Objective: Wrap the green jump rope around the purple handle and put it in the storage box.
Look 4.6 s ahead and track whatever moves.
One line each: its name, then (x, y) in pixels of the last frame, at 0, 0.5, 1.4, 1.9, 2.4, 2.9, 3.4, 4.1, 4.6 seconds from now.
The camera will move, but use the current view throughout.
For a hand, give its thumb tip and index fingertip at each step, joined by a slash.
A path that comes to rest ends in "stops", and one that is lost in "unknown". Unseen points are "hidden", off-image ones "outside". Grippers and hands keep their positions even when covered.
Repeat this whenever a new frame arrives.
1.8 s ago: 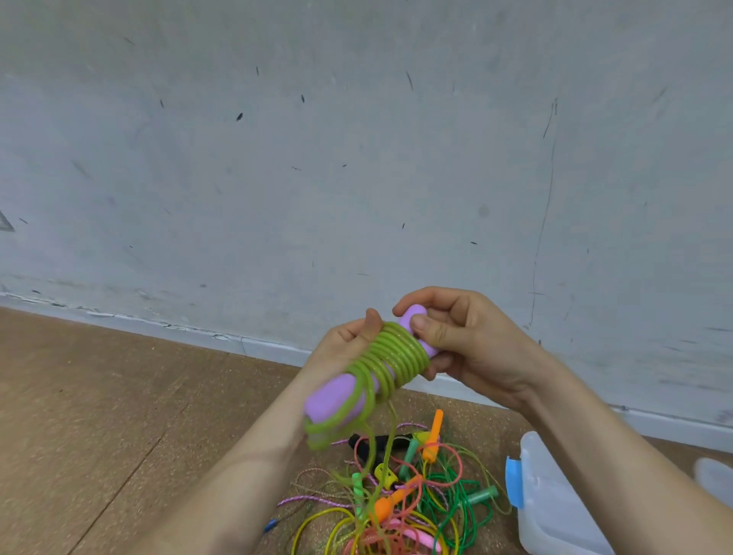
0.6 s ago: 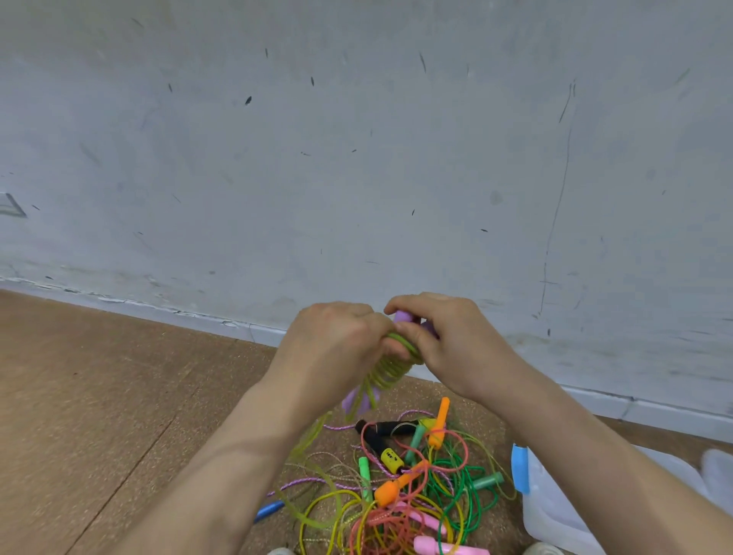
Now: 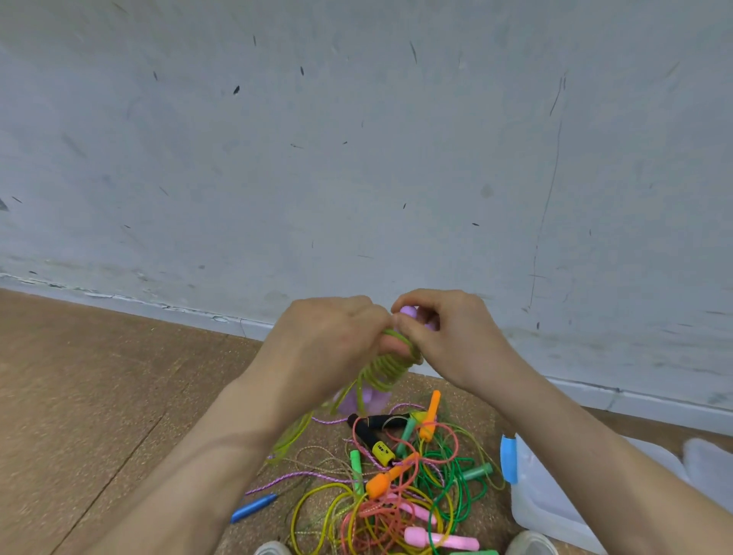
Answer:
lime green jump rope with purple handles: (385, 366) (380, 370) (406, 332) (386, 362) (383, 371) (392, 371) (397, 295) (398, 346) (388, 379)
left hand: (406, 340)/(379, 336) (378, 308)/(377, 327) (394, 355)/(366, 357) (391, 337)/(384, 339) (378, 340)/(371, 343) (376, 332)/(376, 349) (388, 330)/(402, 323) (385, 338)/(387, 324) (406, 365)/(396, 372)
right hand: (396, 316)/(391, 322) (396, 306)/(383, 312) (415, 298)/(405, 298) (399, 312)/(391, 320) (395, 320)/(385, 328) (403, 313)/(394, 319) (440, 278)/(428, 276) (410, 302)/(398, 307) (397, 381)/(375, 304)

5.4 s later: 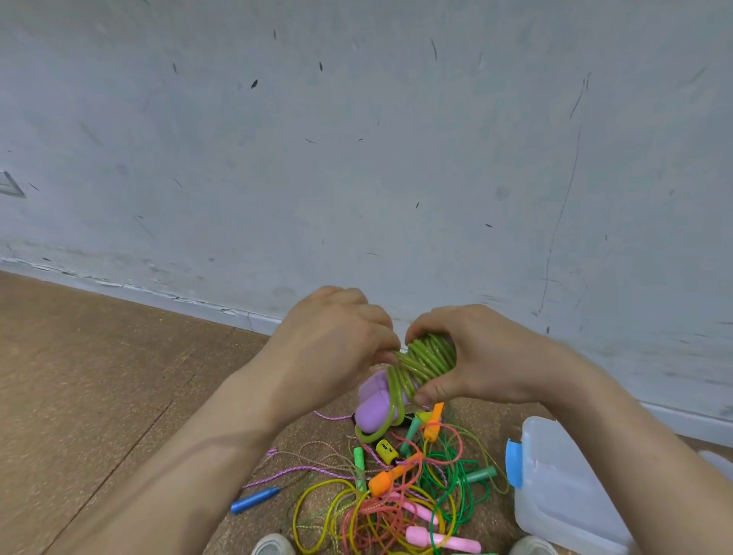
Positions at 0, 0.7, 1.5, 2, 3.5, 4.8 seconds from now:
lime green jump rope with purple handles: (410, 371) (407, 330) (404, 294) (400, 301) (419, 320) (422, 340)
left hand: (400, 354)/(394, 354) (391, 321)/(383, 326) (389, 288)/(393, 306) (393, 288)/(379, 337) (393, 305)/(400, 295) (376, 328)/(384, 307)
right hand: (408, 401)/(400, 341) (424, 355)/(393, 293) (386, 305)/(394, 311) (378, 322)/(401, 262) (390, 335)/(396, 316) (407, 359)/(410, 344)

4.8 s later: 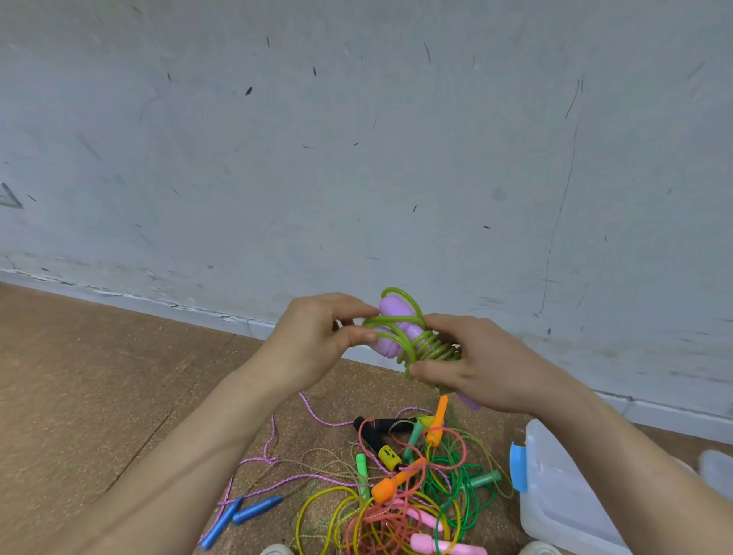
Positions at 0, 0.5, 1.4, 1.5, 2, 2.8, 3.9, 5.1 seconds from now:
lime green jump rope with purple handles: (421, 346) (424, 366) (410, 367) (415, 368) (407, 366) (363, 420) (388, 355) (464, 335)
left hand: (375, 334)/(383, 313) (385, 339)/(372, 343) (359, 368)/(364, 350) (373, 376)/(363, 357) (353, 352)/(360, 353) (368, 389)/(362, 408) (374, 333)/(351, 345) (451, 302)/(448, 274)
right hand: (406, 366)/(409, 351) (414, 381)/(398, 357) (397, 394)/(392, 367) (405, 393)/(394, 369) (399, 393)/(407, 359) (403, 418)/(395, 400) (376, 364)/(384, 319) (435, 343)/(458, 319)

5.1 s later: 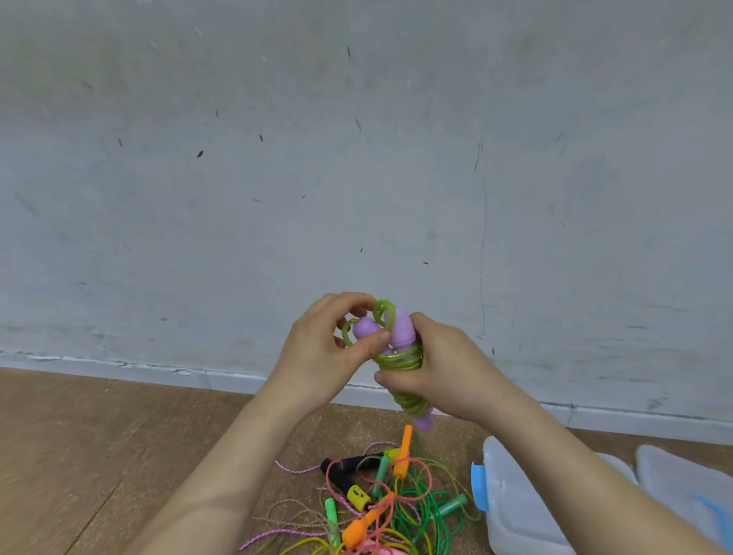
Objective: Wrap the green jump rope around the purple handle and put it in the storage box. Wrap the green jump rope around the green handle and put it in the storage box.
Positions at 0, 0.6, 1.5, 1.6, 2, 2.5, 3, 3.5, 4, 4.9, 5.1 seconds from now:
lime green jump rope with purple handles: (400, 360) (552, 403) (528, 473) (528, 482) (516, 476) (532, 474) (526, 485) (517, 472) (494, 470) (505, 482) (505, 482)
left hand: (386, 333)/(380, 310) (518, 373)/(510, 368) (559, 495)/(551, 483) (561, 524)/(556, 498) (513, 503)/(522, 482) (549, 504)/(552, 468) (522, 486)/(510, 467) (515, 466)/(507, 464) (501, 493)/(497, 478) (463, 470)/(470, 456) (407, 502)/(415, 494)
right hand: (376, 371)/(396, 347) (573, 421)/(562, 392) (541, 469)/(533, 480) (540, 496)/(536, 487) (540, 491)/(542, 479) (542, 488)/(542, 493) (533, 481)/(527, 476) (519, 481)/(523, 463) (506, 479)/(503, 474) (501, 452)/(493, 446) (443, 462)/(434, 457)

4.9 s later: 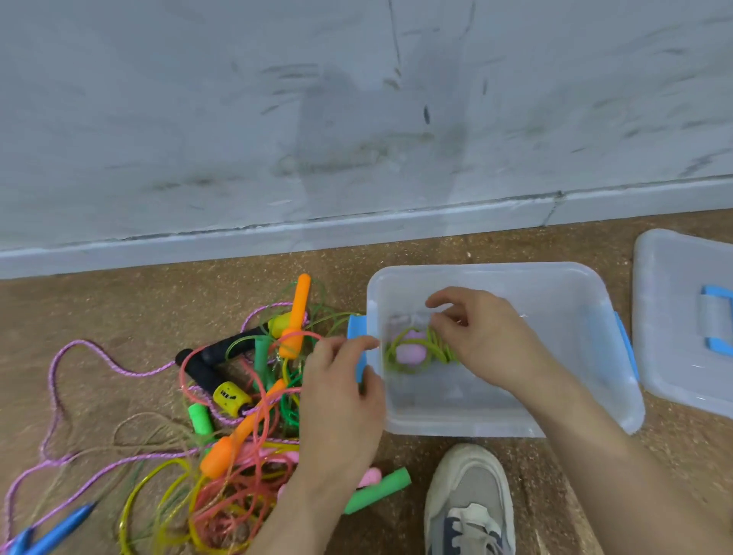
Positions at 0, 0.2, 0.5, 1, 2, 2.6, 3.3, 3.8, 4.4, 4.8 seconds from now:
dark green jump rope with green handles: (289, 400) (289, 400) (289, 400) (272, 493) hidden hidden hidden hidden hidden hidden
left hand: (364, 363)/(378, 336) (282, 418)/(296, 402) (323, 491)/(312, 475) (316, 482)/(321, 481) unknown
right hand: (434, 314)/(421, 305) (322, 365)/(312, 353) (369, 454)/(366, 428) (329, 474)/(306, 447) unknown

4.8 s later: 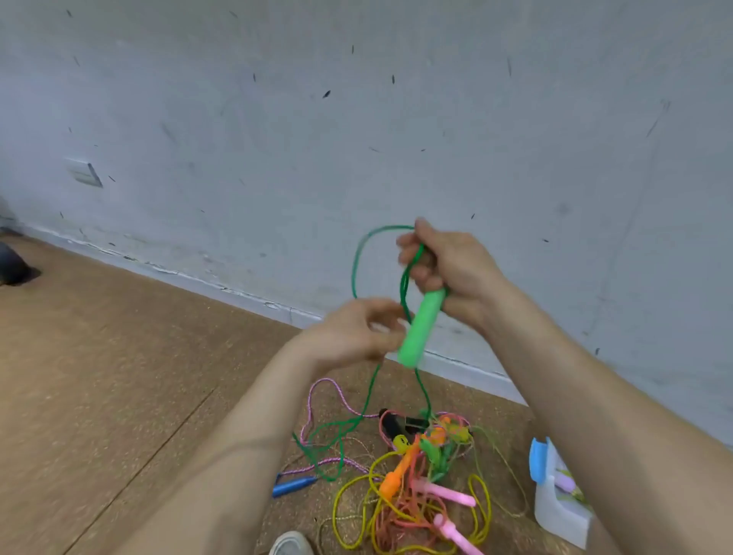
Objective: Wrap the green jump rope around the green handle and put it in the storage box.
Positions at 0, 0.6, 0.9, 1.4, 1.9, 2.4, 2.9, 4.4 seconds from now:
dark green jump rope with green handles: (416, 309) (380, 397) (387, 389) (395, 376) (393, 367) (397, 341) (409, 329) (412, 385)
left hand: (407, 336)/(411, 320) (311, 247)/(313, 261) (365, 293)/(360, 316) (395, 328)/(392, 340) (401, 327)/(394, 334) (386, 303)/(387, 310) (370, 255)/(396, 283) (418, 354)/(407, 362)
right hand: (415, 225)/(400, 248) (338, 388)/(332, 382) (385, 305)/(379, 328) (413, 262)/(381, 316) (397, 279)/(365, 325) (379, 332)/(367, 349) (399, 327)/(391, 349) (405, 339)/(422, 383)

